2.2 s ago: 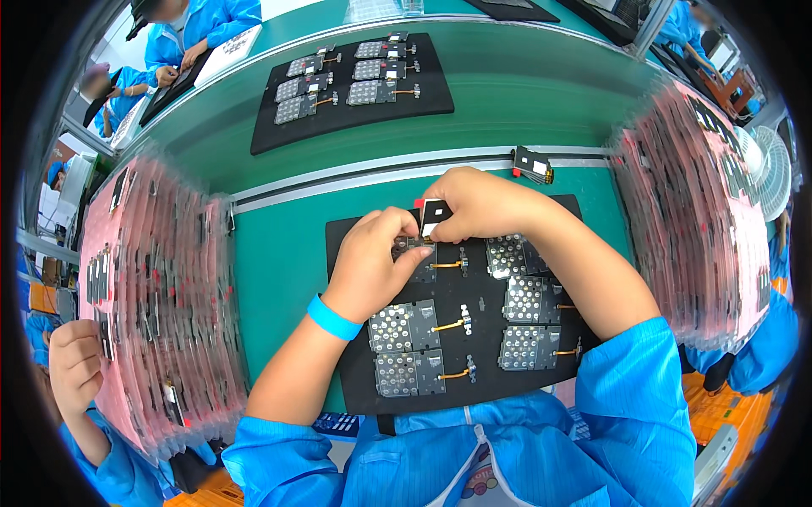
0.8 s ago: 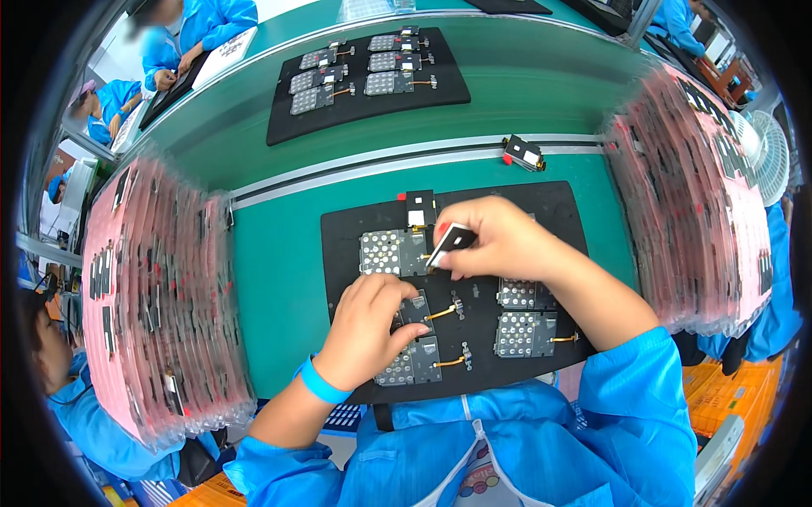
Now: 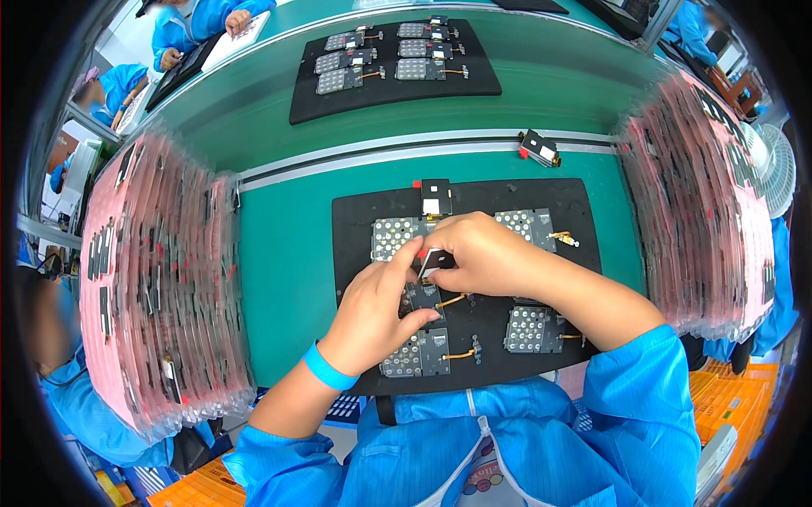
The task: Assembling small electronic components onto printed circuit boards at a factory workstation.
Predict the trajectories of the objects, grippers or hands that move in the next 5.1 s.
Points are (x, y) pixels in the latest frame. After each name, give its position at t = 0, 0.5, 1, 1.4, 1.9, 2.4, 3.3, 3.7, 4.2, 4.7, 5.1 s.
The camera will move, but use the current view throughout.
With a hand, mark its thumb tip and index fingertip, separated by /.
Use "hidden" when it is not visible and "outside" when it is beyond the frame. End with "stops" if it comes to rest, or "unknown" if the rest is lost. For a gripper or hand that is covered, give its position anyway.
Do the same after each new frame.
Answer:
small black display module with red tab: (539, 148) (539, 148) (539, 148) (539, 148) (536, 142) (516, 182) (444, 318) (446, 321) (438, 318) stops
left hand: (432, 318)/(418, 236) (431, 317)/(417, 233) (431, 317)/(416, 229) (429, 302)/(413, 224) (421, 303)/(411, 227) (428, 374)/(430, 335) (431, 372)/(416, 288) (432, 371)/(416, 288) (434, 353)/(413, 272) (430, 350)/(408, 274) (426, 370)/(419, 292)
right hand: (438, 276)/(429, 263) (438, 276)/(428, 262) (444, 277)/(432, 265) (446, 280)/(436, 268) (527, 153)/(529, 117) (503, 205)/(504, 192) (442, 334)/(442, 322) (447, 335)/(445, 324) (445, 336)/(442, 320) (438, 339)/(440, 321) (519, 184)/(518, 148)

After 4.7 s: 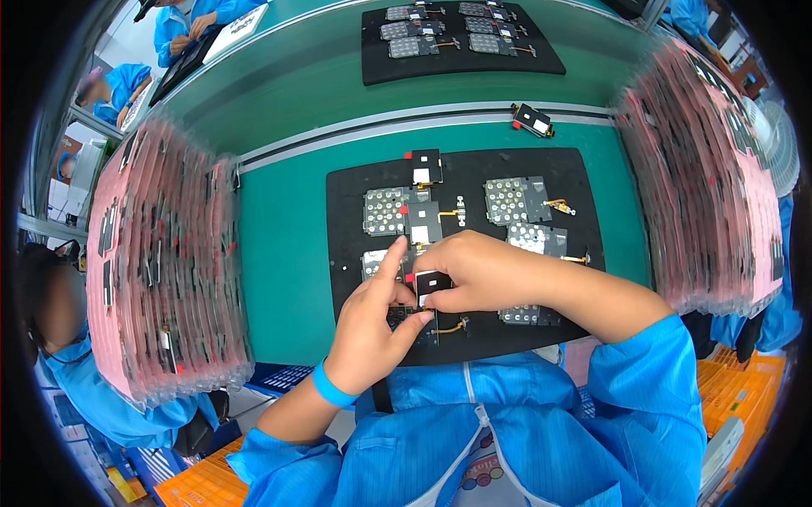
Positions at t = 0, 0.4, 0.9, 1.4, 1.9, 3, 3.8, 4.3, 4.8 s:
small black display module with red tab: (533, 120) (533, 120) (528, 115) (583, 122) (559, 168) (551, 173) (542, 178) (534, 163) (534, 163)
small black display module with red tab: hidden hidden hidden (553, 116) (553, 116) (553, 116) (553, 116) (529, 115) (599, 131)
left hand: (425, 321)/(401, 241) (421, 341)/(410, 256) (514, 239)/(520, 188) (521, 216)/(531, 184) (523, 211)/(522, 182) (524, 212)/(522, 181) (529, 199)/(523, 185) (512, 197)/(509, 168) (537, 273)/(550, 238)
right hand: (433, 308)/(434, 290) (512, 151)/(510, 116) (527, 131)/(533, 109) (555, 138)/(560, 137) (544, 186)/(545, 173) (550, 187)/(544, 173) (548, 190)/(543, 180) (524, 121)/(531, 96) (596, 124)/(567, 106)

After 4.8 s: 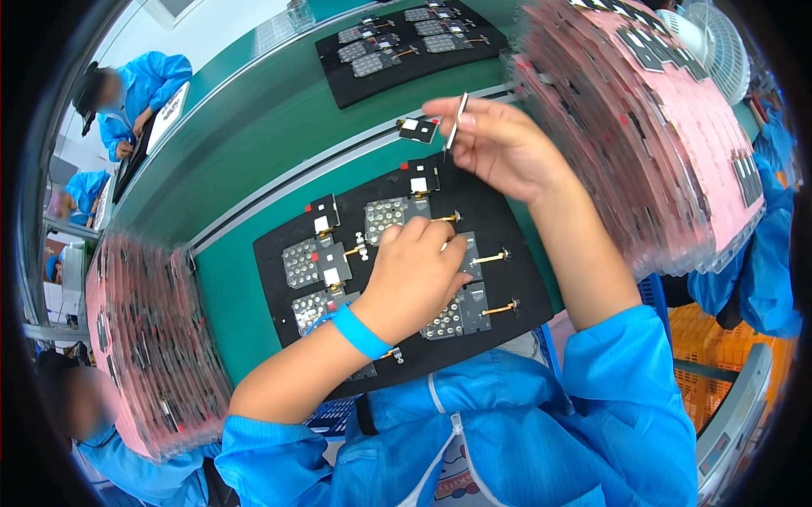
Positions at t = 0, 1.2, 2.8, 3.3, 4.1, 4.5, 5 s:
small black display module with red tab: (455, 124) (472, 228) (460, 224) (459, 228) (451, 233) (455, 226) (443, 220)
left hand: (459, 280)/(461, 243) (444, 266)/(436, 241) (444, 266)/(435, 237) (444, 267)/(435, 238) (443, 251)/(436, 236) (444, 252)/(437, 238) (431, 279)/(430, 228)
right hand: (456, 117)/(430, 108) (471, 239)/(464, 225) (463, 233)/(449, 216) (467, 237)/(456, 222) (464, 238)/(458, 228) (462, 235)/(452, 221) (415, 138)/(420, 116)

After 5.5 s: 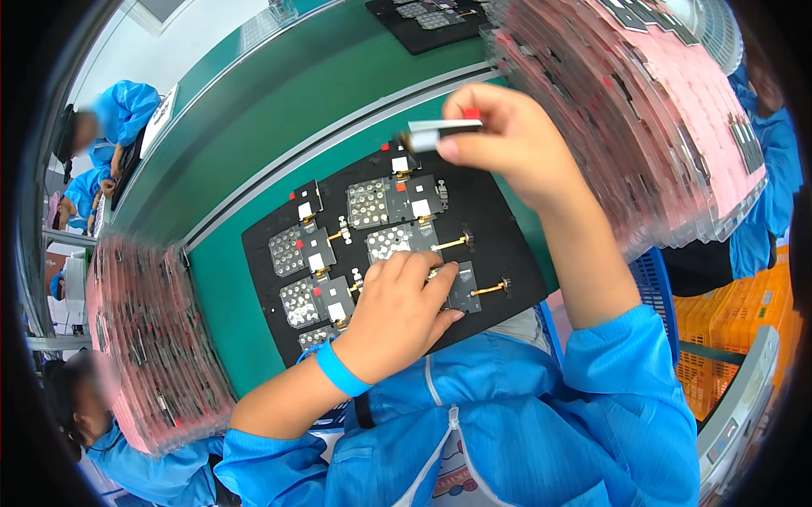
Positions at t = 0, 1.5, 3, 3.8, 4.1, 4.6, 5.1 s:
small black display module with red tab: (444, 132) (485, 260) (451, 271) (450, 270) (448, 255) (441, 252) (447, 240)
left hand: (452, 315)/(456, 268) (458, 303)/(455, 272) (440, 300)/(427, 285) (444, 295)/(429, 289) (441, 297)/(423, 292) (435, 294)/(420, 285) (397, 354)/(395, 278)
right hand: (440, 152)/(452, 137) (481, 272)/(474, 262) (461, 283)/(459, 271) (458, 287)/(454, 269) (457, 271)/(439, 236) (457, 278)/(434, 232) (478, 274)/(464, 206)

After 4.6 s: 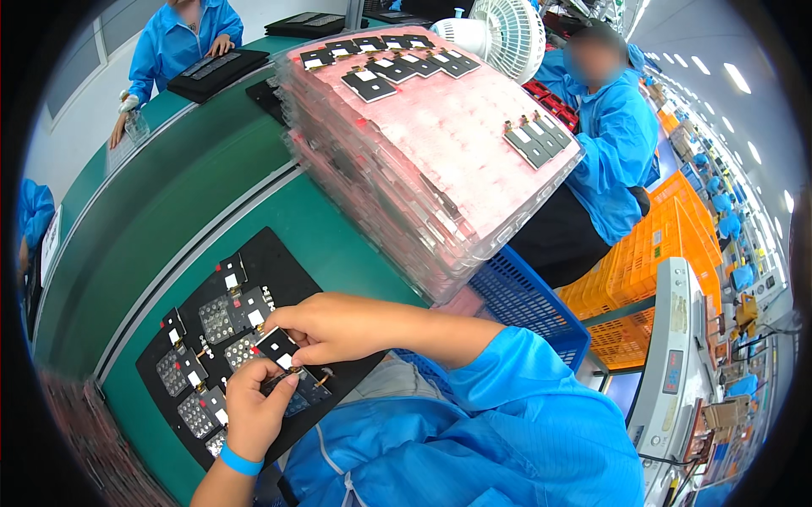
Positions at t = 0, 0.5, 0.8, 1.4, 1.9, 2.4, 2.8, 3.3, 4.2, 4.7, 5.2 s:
small black display module with red tab: (174, 327) (174, 327) (174, 325) (166, 330) (163, 326) (159, 321) (158, 332) (154, 321) stops
small black display module with red tab: (193, 369) (193, 369) (192, 367) (183, 359) (182, 351) (177, 348) (179, 360) (174, 344) stops
small black display module with red tab: (216, 406) (216, 406) (217, 404) (211, 394) (211, 380) (206, 379) (209, 387) (200, 374) stops
small black display module with red tab: (232, 271) (232, 271) (232, 271) (209, 260) (196, 252) (191, 243) (193, 250) stops
small black display module with red tab: (254, 305) (254, 305) (255, 307) (232, 287) (220, 274) stops
small black display module with red tab: (278, 347) (283, 335) (285, 336) (259, 308) (247, 287) stops
black foam tray of circuit boards: (239, 351) (239, 351) (239, 353) (228, 352) (221, 334) (214, 330) (216, 338) (215, 326) stops
left hand: (293, 382)/(279, 378) (286, 440)/(253, 378) (263, 480)/(188, 427) (236, 448)/(181, 420) (223, 414)/(178, 398) (194, 406)/(163, 398) (207, 419)/(175, 407) (206, 424)/(178, 407) (216, 424)/(185, 409) (222, 428)/(190, 415) (223, 432)/(192, 418)
right hand: (298, 365)/(269, 332) (320, 355)/(288, 303) (371, 381)/(316, 313) (330, 341)/(278, 289) (300, 297)/(284, 276) (291, 304)/(289, 257) (287, 315)/(289, 266) (283, 318)/(284, 271) (289, 315)/(286, 270) stops

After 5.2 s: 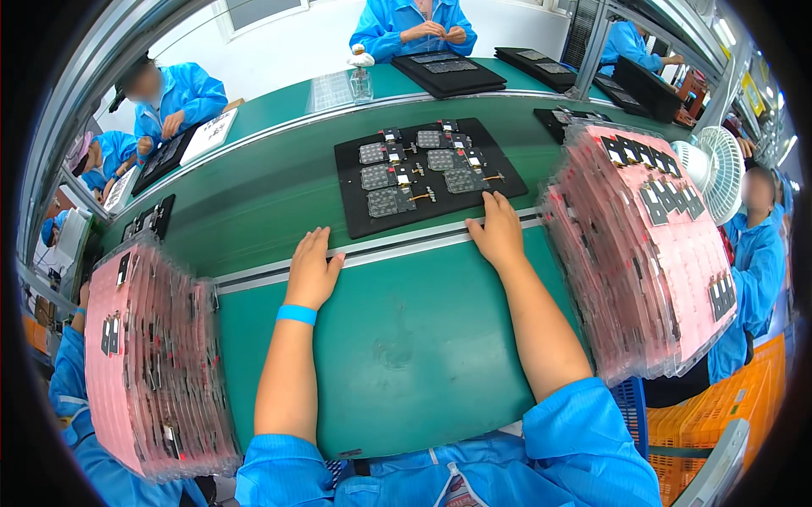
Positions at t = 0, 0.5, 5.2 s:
left hand: (339, 255)/(325, 229) (336, 258)/(322, 232) (289, 163)/(255, 95)

